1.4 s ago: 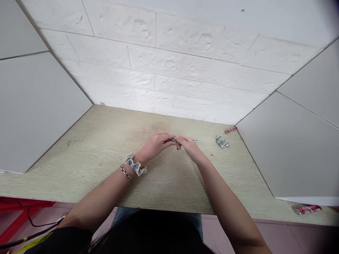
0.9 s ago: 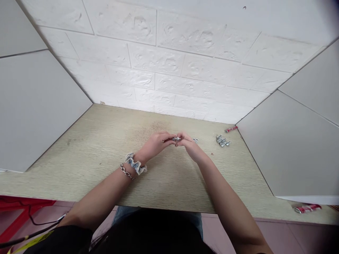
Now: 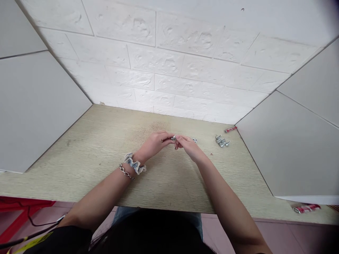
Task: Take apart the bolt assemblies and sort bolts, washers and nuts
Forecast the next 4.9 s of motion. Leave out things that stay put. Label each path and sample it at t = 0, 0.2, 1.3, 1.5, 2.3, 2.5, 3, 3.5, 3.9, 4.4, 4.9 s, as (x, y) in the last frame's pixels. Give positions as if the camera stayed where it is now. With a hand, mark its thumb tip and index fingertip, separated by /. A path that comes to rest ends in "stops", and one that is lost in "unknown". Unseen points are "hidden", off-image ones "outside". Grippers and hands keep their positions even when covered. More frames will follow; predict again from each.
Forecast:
right hand: (176, 137)/(177, 145) (178, 136)/(177, 137) (179, 131)/(181, 146) (177, 134)/(176, 141) (183, 129)/(178, 142) (178, 133)/(181, 147) (178, 141)/(180, 137) (178, 141)/(181, 137) (185, 140)/(185, 133) (180, 133)/(180, 144) (179, 140)/(180, 136)

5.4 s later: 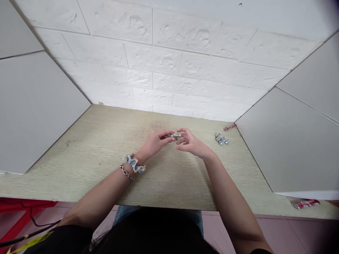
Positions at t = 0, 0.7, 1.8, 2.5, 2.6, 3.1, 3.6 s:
small silver hex nut: (180, 135) (179, 138) (201, 143) (199, 141) stops
right hand: (176, 148)/(177, 133) (179, 131)/(180, 144) (200, 147)/(203, 145) (199, 144)/(198, 142) stops

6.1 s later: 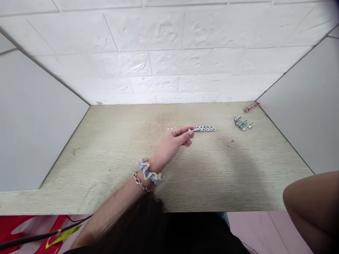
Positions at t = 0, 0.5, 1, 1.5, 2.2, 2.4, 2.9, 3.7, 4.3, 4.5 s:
silver hex bolt: (194, 131) (188, 123) (189, 128) (193, 129) (178, 119) (176, 118) (184, 124) (183, 135) stops
flat silver washer: (191, 132) (184, 127) (188, 128) (189, 129) (187, 127) stops
left hand: (195, 133)/(196, 129) (180, 125)/(184, 126) (184, 126)/(187, 128) (187, 127)/(188, 131) (172, 119)/(180, 118) (171, 119)/(179, 118) (180, 124)/(185, 126) (167, 112)/(172, 121) stops

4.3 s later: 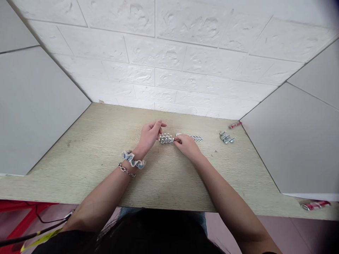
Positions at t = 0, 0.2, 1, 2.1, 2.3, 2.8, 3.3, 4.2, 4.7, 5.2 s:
left hand: (163, 120)/(167, 127) (163, 120)/(167, 128) (164, 121)/(168, 129) (181, 138)/(182, 128) (179, 137)/(180, 132) (179, 139)/(182, 135) (180, 141)/(183, 137) (179, 140)/(183, 137) stops
right hand: (175, 142)/(174, 143) (175, 142)/(174, 143) (226, 129)/(228, 130) (187, 130)/(187, 130) (183, 131)/(183, 132) (179, 133)/(179, 140) (180, 133)/(182, 143) (183, 130)/(183, 142) stops

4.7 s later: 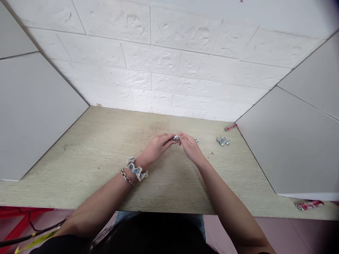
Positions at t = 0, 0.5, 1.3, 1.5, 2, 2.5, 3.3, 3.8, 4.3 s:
right hand: (179, 134)/(180, 144) (180, 134)/(180, 145) (181, 136)/(180, 137) (178, 136)/(180, 144) (178, 138)/(180, 139) (179, 138)/(180, 141) (177, 138)/(177, 138) (179, 133)/(181, 149) (177, 137)/(177, 136)

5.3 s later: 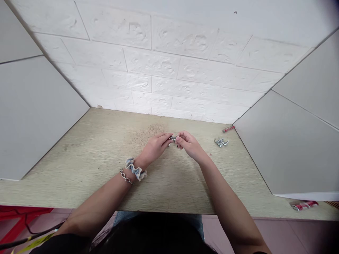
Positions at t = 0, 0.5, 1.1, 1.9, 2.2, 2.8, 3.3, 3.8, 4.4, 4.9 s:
small silver hex nut: (177, 138) (178, 138) (180, 140) (179, 136) (180, 137) (194, 132) (202, 140) (204, 141) (199, 140) (199, 140)
right hand: (176, 137)/(177, 139) (177, 140)/(177, 137) (180, 132)/(181, 148) (178, 140)/(177, 135) (183, 131)/(179, 138) (192, 135)/(194, 132) (204, 143)/(200, 139) (204, 143)/(201, 139) (201, 142)/(198, 139) (200, 140)/(197, 140)

